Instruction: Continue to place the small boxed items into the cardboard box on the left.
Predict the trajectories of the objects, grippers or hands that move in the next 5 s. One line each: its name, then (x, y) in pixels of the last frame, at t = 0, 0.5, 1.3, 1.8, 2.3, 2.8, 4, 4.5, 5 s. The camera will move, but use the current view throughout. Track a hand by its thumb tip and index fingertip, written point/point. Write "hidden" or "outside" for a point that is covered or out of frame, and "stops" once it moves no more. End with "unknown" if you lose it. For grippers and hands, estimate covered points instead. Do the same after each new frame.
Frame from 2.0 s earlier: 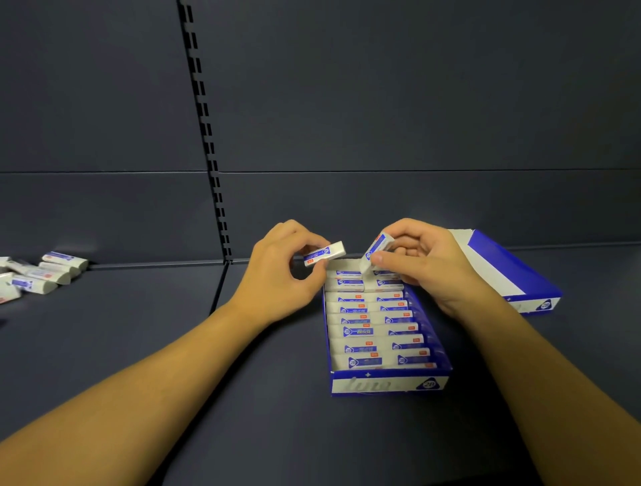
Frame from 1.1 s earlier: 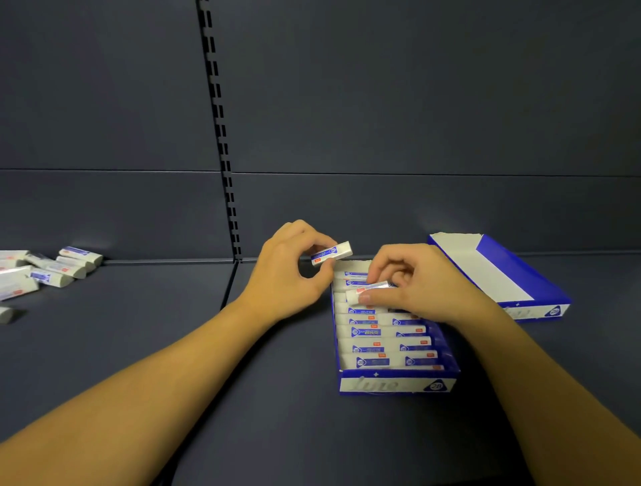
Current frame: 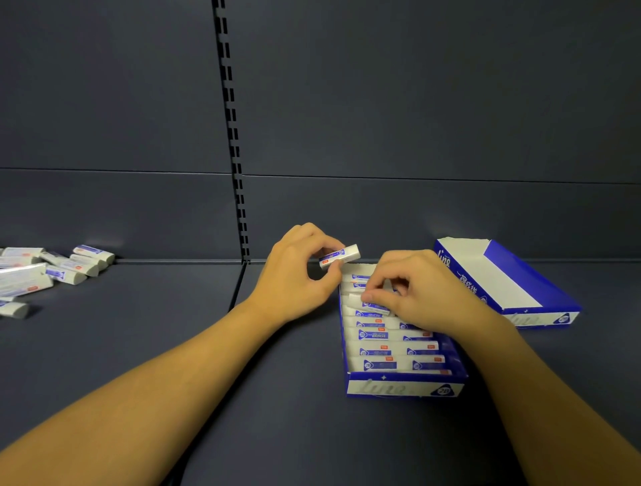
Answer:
white eraser with blue label: (340, 257) (340, 257) (341, 260) (343, 256) (361, 258) (394, 279) (404, 295) (409, 301) (411, 301)
left hand: (335, 262)/(342, 253) (337, 262)/(344, 253) (340, 266)/(346, 255) (346, 264)/(343, 252) (375, 269)/(358, 249) (401, 281)/(386, 271) (408, 279)/(401, 282) (412, 289)/(407, 285) (417, 301)/(414, 288)
right hand: (361, 295)/(362, 290) (363, 305)/(358, 284) (364, 302)/(358, 286) (389, 271)/(387, 264) (408, 257)/(407, 255) (421, 254)/(420, 258) (429, 253)/(426, 256) stops

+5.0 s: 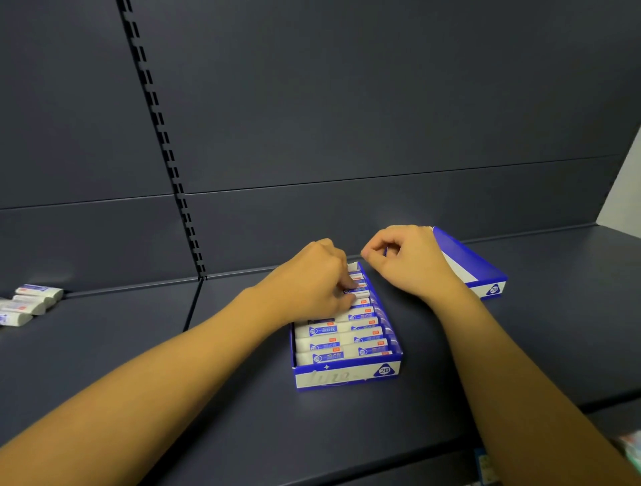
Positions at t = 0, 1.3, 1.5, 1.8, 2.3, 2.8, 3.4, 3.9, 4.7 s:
left hand: (361, 292)/(360, 281) (121, 326)/(126, 330) (27, 381)/(35, 380) outside outside outside outside outside outside
right hand: (368, 250)/(366, 252) (332, 274)/(330, 275) (251, 312)/(256, 310) (101, 372)/(120, 367) outside outside outside outside outside

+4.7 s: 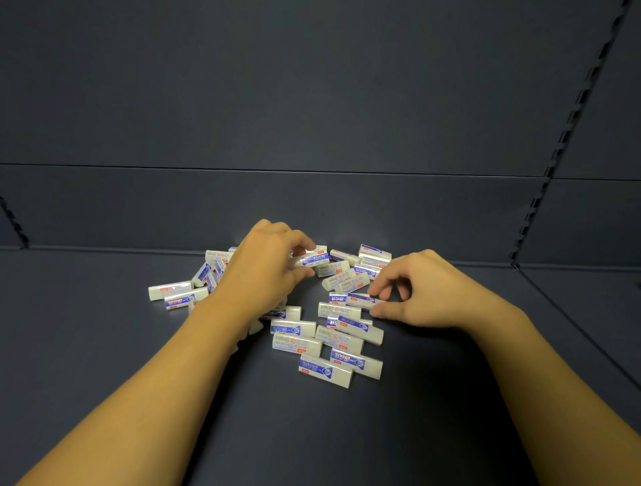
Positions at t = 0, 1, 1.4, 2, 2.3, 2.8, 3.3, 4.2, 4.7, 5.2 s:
white eraser with blue label: (311, 260) (319, 251) (407, 274) outside outside outside outside outside outside outside
white eraser with blue label: (364, 302) (403, 262) (519, 295) outside outside outside outside outside outside outside
left hand: (314, 265)/(313, 240) (322, 258)/(325, 242) (406, 279)/(413, 268) outside outside outside outside outside outside outside
right hand: (368, 311)/(368, 297) (407, 276)/(402, 262) (526, 311)/(519, 292) outside outside outside outside outside outside outside

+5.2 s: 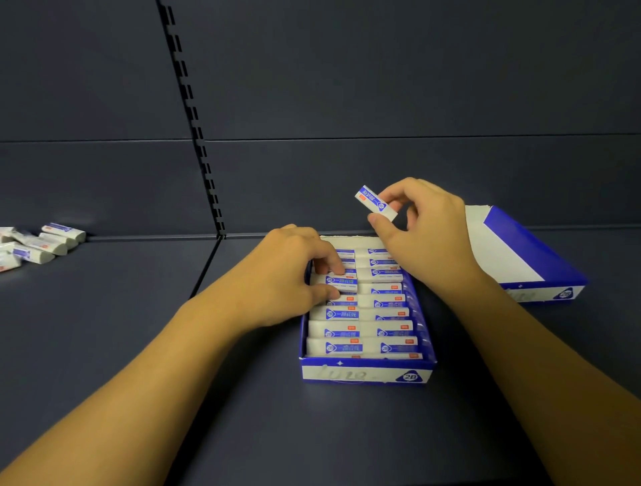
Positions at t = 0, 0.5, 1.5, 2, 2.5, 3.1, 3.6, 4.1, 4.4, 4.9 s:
white eraser with blue label: (376, 203) (374, 207) (368, 250) (359, 258) (345, 250) (372, 273) (382, 283) stops
left hand: (341, 292)/(346, 269) (342, 290)/(344, 271) stops
right hand: (369, 215)/(381, 200) (368, 219)/(378, 203) (375, 252)/(362, 239) (353, 245)/(346, 237) (341, 250)/(351, 236) (371, 273)/(361, 258) (374, 290)/(365, 271) (374, 290)/(365, 271) (375, 291)/(363, 272) (373, 292)/(369, 275)

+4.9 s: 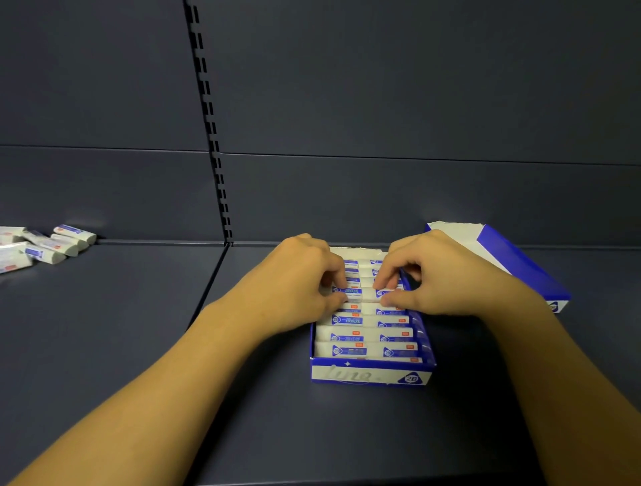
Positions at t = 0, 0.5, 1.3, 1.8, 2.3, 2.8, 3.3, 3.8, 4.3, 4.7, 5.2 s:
left hand: (349, 293)/(344, 282) (271, 248)/(280, 244) outside outside outside outside outside outside outside outside outside
right hand: (376, 300)/(372, 284) (393, 233)/(391, 227) (289, 315)/(294, 305) outside outside outside outside outside outside outside outside

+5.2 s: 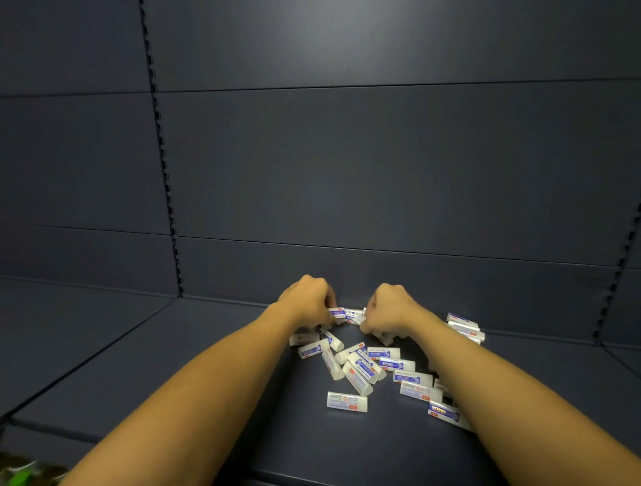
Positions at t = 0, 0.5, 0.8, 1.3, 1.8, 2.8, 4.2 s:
white eraser with blue label: (335, 314) (393, 310) (462, 324) outside outside outside outside
white eraser with blue label: (365, 317) (428, 312) (508, 332) outside outside outside outside
left hand: (334, 322)/(332, 315) (394, 321)/(390, 311) (461, 335)/(458, 326) outside outside outside outside
right hand: (364, 329)/(369, 325) (429, 323)/(429, 316) (512, 343)/(510, 333) outside outside outside outside

